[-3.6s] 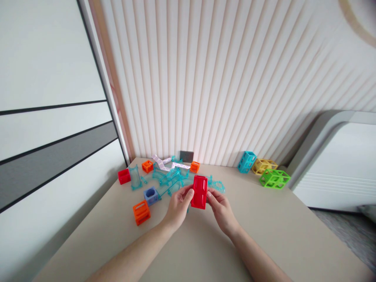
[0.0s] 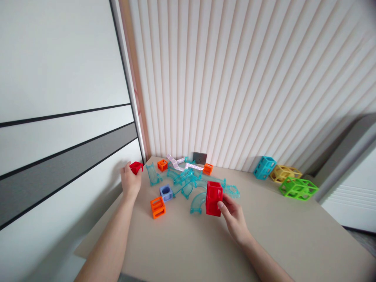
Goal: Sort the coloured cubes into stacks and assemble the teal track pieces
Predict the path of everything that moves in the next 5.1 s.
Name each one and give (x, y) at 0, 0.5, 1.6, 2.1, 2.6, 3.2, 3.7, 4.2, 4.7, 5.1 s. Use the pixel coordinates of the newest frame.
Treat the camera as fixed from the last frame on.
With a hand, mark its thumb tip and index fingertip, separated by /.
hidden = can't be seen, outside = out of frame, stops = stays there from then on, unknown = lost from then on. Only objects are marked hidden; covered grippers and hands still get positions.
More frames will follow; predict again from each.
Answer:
red two-cube stack: (214, 198) (222, 192) (223, 192) (218, 185) (215, 182) (215, 183) (214, 183) (212, 183) (215, 182) (215, 182)
red cube: (136, 168) (195, 180) (219, 213) (217, 208) (214, 203) (216, 205) (215, 205) (212, 205) (214, 204) (215, 205)
left hand: (141, 168)/(132, 162) (195, 180)/(193, 171) (220, 211)/(210, 189) (213, 198)/(212, 189) (211, 197)/(207, 185) (212, 198)/(211, 190) (212, 199)/(210, 190) (209, 195)/(210, 189) (211, 198)/(211, 189) (211, 197)/(216, 190)
right hand: (219, 201)/(214, 193) (228, 194)/(222, 187) (230, 193)/(224, 188) (228, 192)/(218, 186) (222, 196)/(213, 191) (222, 197)/(216, 194) (221, 197)/(216, 194) (218, 200)/(213, 192) (221, 197)/(214, 193) (225, 194)/(219, 200)

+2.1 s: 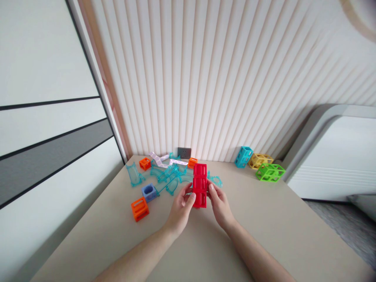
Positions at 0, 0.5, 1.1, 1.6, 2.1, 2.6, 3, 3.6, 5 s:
red cube: (200, 201) (196, 197) (198, 198) (198, 198) (195, 198) (197, 198) (198, 199) (199, 201) (195, 193)
right hand: (210, 184)/(201, 179) (204, 189)/(196, 185) (204, 190)/(198, 188) (203, 190)/(198, 187) (200, 192)/(196, 186) (203, 190)/(197, 186) (207, 186)/(202, 193) (206, 189)/(206, 195) (194, 200)/(197, 183)

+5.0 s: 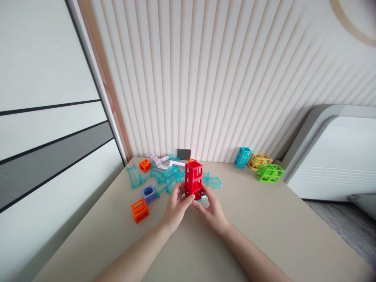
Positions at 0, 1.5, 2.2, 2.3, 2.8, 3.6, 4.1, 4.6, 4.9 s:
red two-cube stack: (194, 175) (250, 163) stops
red cube: (194, 193) (247, 174) stops
left hand: (193, 193)/(189, 184) (203, 208)/(205, 213) (206, 213)/(208, 220) (207, 214)/(209, 221) (208, 219)/(211, 226) (146, 207)/(146, 198) (143, 213)/(151, 196) (143, 214)/(153, 194) (140, 215)/(148, 192)
right hand: (193, 201)/(196, 184) (244, 176)/(250, 173) (243, 176)/(249, 173) (243, 176)/(249, 173) (242, 177)/(258, 172) (205, 176)/(204, 172) (194, 165)/(194, 158) (199, 163)/(197, 157) (201, 166)/(199, 156)

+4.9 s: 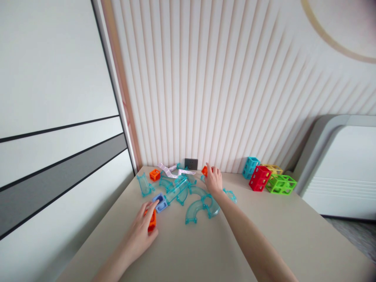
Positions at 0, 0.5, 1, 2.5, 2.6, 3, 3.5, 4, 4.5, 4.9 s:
orange cube: (152, 219) (145, 219) (175, 191) (199, 200) (198, 201) (203, 208) (202, 206) (199, 204) stops
orange cube: (206, 171) (209, 169) (210, 165) (214, 188) (214, 188) (210, 190) (206, 192) (201, 189) stops
left hand: (151, 224)/(158, 200) (145, 223)/(152, 203) (173, 190)/(174, 180) (198, 200)/(197, 190) (198, 201)/(199, 192) (203, 207)/(203, 194) (199, 204)/(199, 191) (196, 196)/(198, 191) (196, 195)/(196, 190) (194, 194)/(195, 188)
right hand: (209, 176)/(206, 166) (207, 171)/(210, 166) (208, 169)/(211, 161) (219, 190)/(210, 186) (221, 189)/(211, 185) (217, 191)/(201, 189) (211, 196)/(202, 192) (205, 199)/(199, 190) (206, 198)/(200, 190) (203, 200)/(197, 192)

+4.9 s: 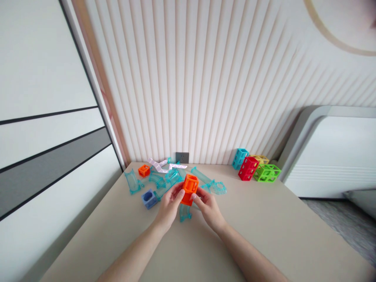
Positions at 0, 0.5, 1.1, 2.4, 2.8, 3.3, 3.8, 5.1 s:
orange cube: (187, 198) (190, 198) (190, 200) (194, 200) (194, 201) (193, 203) (191, 204) (200, 183)
orange cube: (190, 184) (191, 184) (191, 185) (195, 184) (194, 184) (192, 186) (191, 186) (210, 176)
orange cube: (144, 170) (144, 170) (144, 170) (145, 169) (144, 169) (148, 164) (150, 164) (183, 200)
left hand: (184, 189)/(185, 183) (185, 191)/(183, 181) (186, 192)/(184, 182) (146, 171)/(145, 168) (144, 170)/(144, 165) (147, 167)/(151, 162) (152, 167)/(150, 159) (187, 192)/(186, 190)
right hand: (193, 194)/(188, 187) (194, 193)/(192, 187) (195, 195)/(192, 189) (200, 193)/(195, 190) (200, 194)/(195, 190) (197, 196)/(194, 191) (196, 197)/(192, 192) (209, 184)/(204, 185)

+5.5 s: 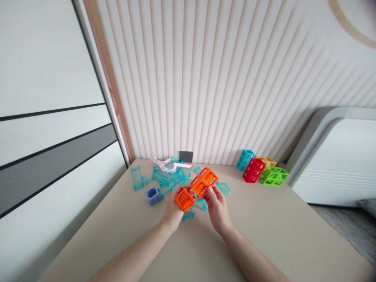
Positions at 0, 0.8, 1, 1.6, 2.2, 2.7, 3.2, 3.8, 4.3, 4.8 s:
orange cube: (200, 186) (195, 190) (193, 189) stops
orange cube: (209, 177) (204, 180) stops
left hand: (194, 193)/(192, 190) (192, 194)/(191, 191) (191, 193)/(190, 192) (190, 195)/(188, 193) (189, 197)/(186, 193) (191, 198)/(186, 194) (192, 198)/(187, 195) (188, 195)/(188, 184) (189, 195)/(186, 183) (190, 196)/(189, 192)
right hand: (209, 187)/(204, 187) (204, 189)/(200, 190) (199, 193)/(196, 191) (194, 201)/(191, 193) (191, 202)/(186, 197) (193, 206)/(186, 198) (193, 205)/(189, 198) (192, 203)/(188, 200) (193, 201)/(187, 198) (192, 203)/(187, 196)

